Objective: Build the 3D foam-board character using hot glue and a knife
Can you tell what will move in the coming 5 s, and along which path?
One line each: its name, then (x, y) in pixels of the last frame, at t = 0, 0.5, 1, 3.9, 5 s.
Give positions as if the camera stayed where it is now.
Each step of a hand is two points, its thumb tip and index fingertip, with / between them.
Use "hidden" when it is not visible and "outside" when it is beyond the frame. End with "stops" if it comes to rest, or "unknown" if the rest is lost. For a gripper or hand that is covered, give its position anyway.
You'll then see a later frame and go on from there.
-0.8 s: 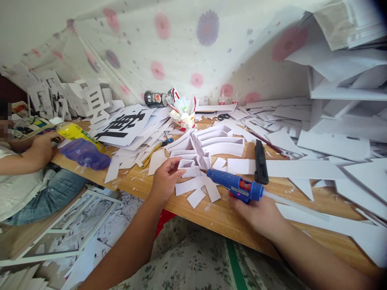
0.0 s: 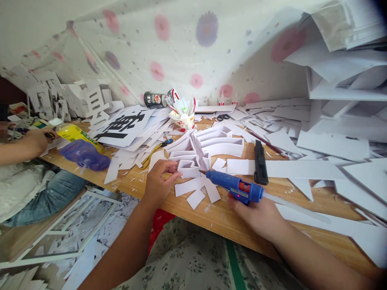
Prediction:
left hand: (180, 171)/(177, 166) (170, 170)/(170, 165) (175, 170)/(175, 173) (214, 192)/(208, 205) (168, 173)/(169, 184)

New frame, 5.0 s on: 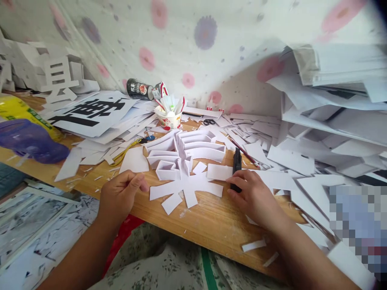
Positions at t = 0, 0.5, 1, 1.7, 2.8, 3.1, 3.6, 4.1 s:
black utility knife: (236, 169) (239, 163) (251, 156) (253, 160) stops
long white foam strip: (245, 175) (245, 175) (245, 175) (229, 174) (186, 180) (188, 179) stops
left hand: (144, 175)/(144, 187) (143, 171)/(140, 175) unknown
right hand: (232, 188)/(227, 183) (250, 181)/(240, 171) (261, 161)/(260, 153) (237, 188)/(239, 163) (198, 180)/(190, 177) (198, 182)/(191, 178) (200, 173)/(195, 171) (200, 173)/(195, 170)

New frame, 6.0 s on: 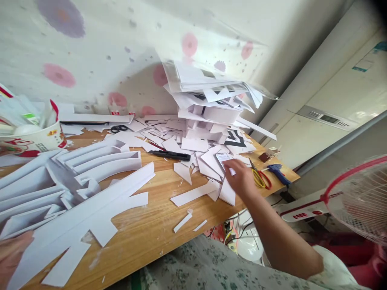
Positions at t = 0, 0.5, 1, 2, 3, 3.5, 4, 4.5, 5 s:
black utility knife: (170, 155) (170, 155) (170, 155) (143, 180) (86, 248) (87, 248) (90, 254) (95, 253) (95, 253)
long white foam strip: hidden hidden (101, 209) (142, 202) (137, 193) stops
right hand: (225, 167)/(220, 164) (257, 171)/(258, 173) (192, 168)/(189, 162) (137, 190)/(139, 183) (106, 260)/(76, 228) (108, 263)/(76, 231) (98, 269)/(75, 229) (97, 269)/(83, 229) (96, 269)/(83, 231)

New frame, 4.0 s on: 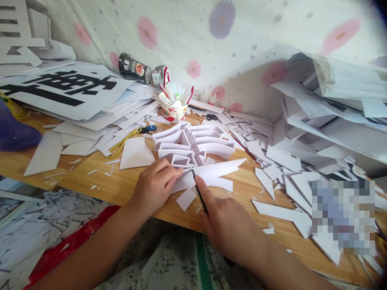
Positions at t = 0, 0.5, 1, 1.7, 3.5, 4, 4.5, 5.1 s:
blue hot glue gun: hidden hidden hidden hidden hidden hidden (290, 197) (237, 196)
black utility knife: (203, 199) (202, 200) (201, 200) (203, 200) (263, 192) stops
long white foam strip: (209, 172) (208, 172) (209, 172) (242, 166) stops
short rectangular foam piece: hidden hidden hidden (184, 173) hidden (167, 161) (177, 177) (193, 194)

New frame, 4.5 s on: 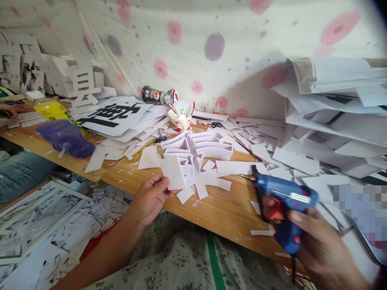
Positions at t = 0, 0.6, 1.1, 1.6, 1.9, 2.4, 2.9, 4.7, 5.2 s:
blue hot glue gun: (287, 197) (232, 189) (234, 191) (235, 192) (234, 193) (233, 193) (231, 195) hidden hidden
short rectangular foam piece: (173, 172) (187, 188) (188, 189) (188, 189) (187, 188) (186, 185) (184, 183) (178, 176) (176, 175)
left hand: (172, 179)/(171, 180) (184, 191)/(181, 197) (186, 191)/(182, 196) (186, 192)/(182, 196) (186, 190)/(181, 195) (185, 188)/(183, 192) (184, 187)/(180, 191) (179, 182)/(178, 185) (177, 181)/(176, 184)
right hand: (275, 210)/(264, 200) (220, 199)/(216, 196) (220, 198)/(221, 203) (220, 197)/(224, 207) (218, 201)/(224, 206) (217, 204)/(225, 207) (216, 204)/(225, 211) unknown

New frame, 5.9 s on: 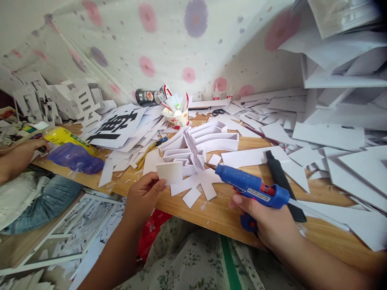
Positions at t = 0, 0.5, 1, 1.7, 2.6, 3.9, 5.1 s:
blue hot glue gun: (252, 187) (252, 188) (251, 188) (251, 189) (250, 188) hidden (227, 179)
short rectangular foam piece: (170, 172) (181, 174) (183, 175) (183, 175) (184, 175) (180, 180) (181, 182)
left hand: (167, 180)/(166, 180) (167, 178)/(171, 174) (170, 177)/(174, 174) (172, 177)/(175, 173) (171, 176)/(175, 174) (168, 186)/(174, 181) (167, 186)/(174, 183)

